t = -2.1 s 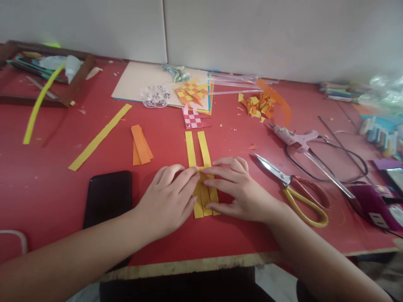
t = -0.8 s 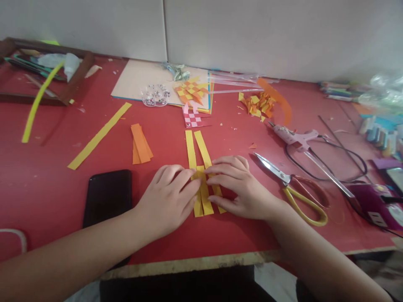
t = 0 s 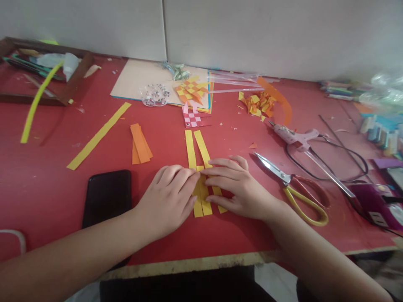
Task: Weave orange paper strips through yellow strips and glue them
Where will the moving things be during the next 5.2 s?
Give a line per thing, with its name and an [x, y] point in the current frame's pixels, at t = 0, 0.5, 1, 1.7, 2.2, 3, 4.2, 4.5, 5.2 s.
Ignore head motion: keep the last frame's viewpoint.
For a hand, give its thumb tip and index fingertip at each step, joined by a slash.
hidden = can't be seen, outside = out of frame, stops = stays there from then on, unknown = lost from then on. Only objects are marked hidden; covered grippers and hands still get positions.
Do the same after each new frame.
pink hot glue gun: [295, 138] [295, 138] [295, 138] [295, 138] [295, 138] [295, 138] [307, 132] [262, 155] [270, 150]
left hand: [195, 194]/[199, 174] [195, 194]/[201, 173] [195, 194]/[205, 180] [195, 194]/[205, 180] [194, 194]/[203, 180] [192, 194]/[204, 179] [196, 204]/[204, 200] [191, 192]/[203, 184] [143, 134]/[137, 125]
right hand: [209, 196]/[206, 186] [220, 177]/[211, 173] [212, 182]/[208, 172] [212, 180]/[208, 172] [212, 180]/[208, 172] [218, 175]/[212, 169] [307, 140]/[307, 123] [283, 154]/[264, 146] [295, 143]/[271, 144]

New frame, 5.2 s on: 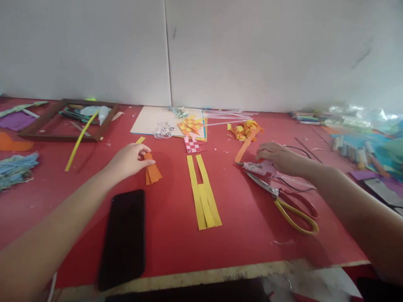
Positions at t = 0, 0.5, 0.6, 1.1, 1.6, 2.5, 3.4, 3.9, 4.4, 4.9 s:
pink hot glue gun: [259, 169] [262, 164] [262, 163] [261, 165] [283, 141] [240, 184] stops
long orange paper offcut: [247, 143] [247, 143] [247, 143] [247, 143] [247, 143] [247, 143] [273, 132] [265, 138] stops
left hand: [155, 160]/[149, 153] [148, 156]/[147, 155] [146, 155]/[147, 155] [149, 159]/[144, 157] [144, 154]/[140, 156] [155, 155]/[156, 154] stops
right hand: [276, 161]/[258, 164] [275, 160]/[258, 159] [276, 159]/[259, 158] [272, 163]/[257, 159] [274, 156]/[266, 152] [260, 183]/[242, 174] [244, 140]/[240, 142] [229, 150]/[229, 151] [218, 146]/[216, 145] [229, 148]/[230, 144]

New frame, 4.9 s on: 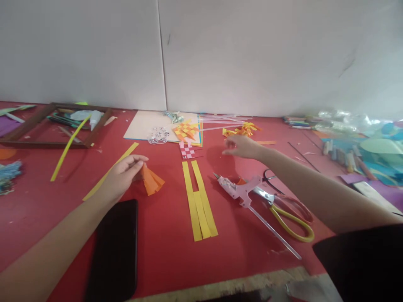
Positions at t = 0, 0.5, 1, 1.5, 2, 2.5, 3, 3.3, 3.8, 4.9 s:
pink hot glue gun: [237, 190] [237, 190] [237, 190] [244, 189] [246, 171] stops
short orange paper strip: hidden hidden hidden hidden [187, 182] [194, 190] [196, 195] [194, 195] [191, 188] [175, 195]
left hand: [147, 162]/[147, 161] [147, 162]/[147, 161] [146, 162]/[147, 160] [142, 161]/[140, 155] [173, 178]/[170, 175] [187, 192]/[183, 185] [191, 199]/[186, 196] [191, 200]/[186, 196] [181, 189]/[182, 179] [175, 209]/[183, 207]
right hand: [225, 153]/[226, 149] [232, 150]/[230, 149] [258, 172]/[250, 173] [259, 172]/[251, 179] [255, 159]/[242, 157] [204, 188]/[202, 187] [204, 190]/[201, 185] [200, 193]/[197, 196] [208, 186]/[206, 185] [261, 165]/[244, 162]

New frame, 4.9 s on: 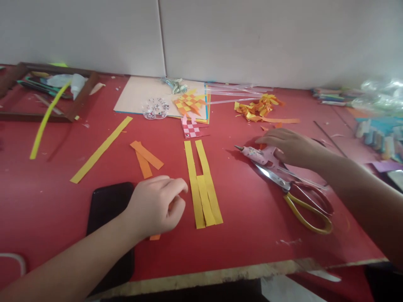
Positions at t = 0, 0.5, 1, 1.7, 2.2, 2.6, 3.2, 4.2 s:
pink hot glue gun: [259, 156] [337, 99] [284, 136] [235, 169] stops
left hand: [174, 195]/[183, 193] [186, 192]/[187, 184] [207, 228]/[207, 202] [209, 228]/[206, 197] stops
right hand: [277, 147]/[257, 144] [293, 123]/[297, 104] unknown

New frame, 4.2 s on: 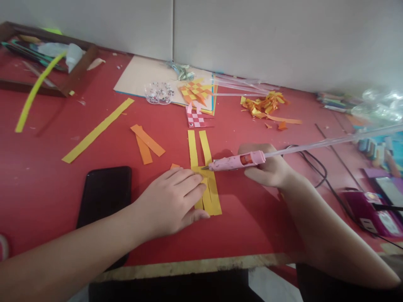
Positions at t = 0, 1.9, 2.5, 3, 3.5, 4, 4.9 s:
pink hot glue gun: [238, 161] [268, 149] [268, 140] stops
short orange paper strip: [175, 167] hidden [165, 196] [207, 169] [239, 164] [243, 159] [243, 159]
left hand: [210, 214]/[205, 187] [208, 204]/[208, 183] [175, 172]/[173, 173] [208, 168]/[195, 167] [197, 194]/[199, 186] [197, 191]/[203, 183] [194, 192]/[204, 184]
right hand: [247, 168]/[254, 169] [289, 138]/[270, 142] [265, 140]/[246, 130] [211, 170]/[208, 174] [231, 167]/[227, 166] [213, 187]/[204, 179] [213, 187]/[204, 179]

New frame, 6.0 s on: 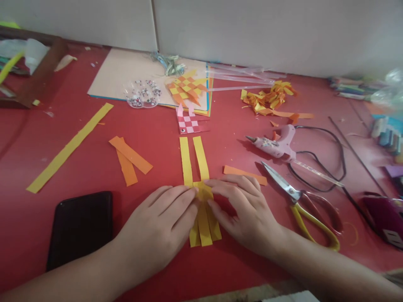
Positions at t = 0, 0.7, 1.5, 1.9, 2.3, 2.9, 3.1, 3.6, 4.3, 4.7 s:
short orange paper strip: [245, 174] [243, 176] [237, 178] [232, 182] [225, 183] [214, 186] [202, 183] [198, 189] [202, 186] [203, 186]
left hand: [187, 217]/[197, 207] [187, 218]/[200, 205] [185, 219]/[201, 205] [189, 223]/[202, 205] [189, 225]/[202, 206] [195, 228]/[203, 205] stops
right hand: [214, 198]/[208, 192] [237, 177]/[232, 173] [232, 176]/[236, 176] [231, 177]/[233, 179] [231, 179]/[232, 182] [215, 179]/[202, 181] [209, 178]/[193, 177] [198, 185]/[191, 170] stops

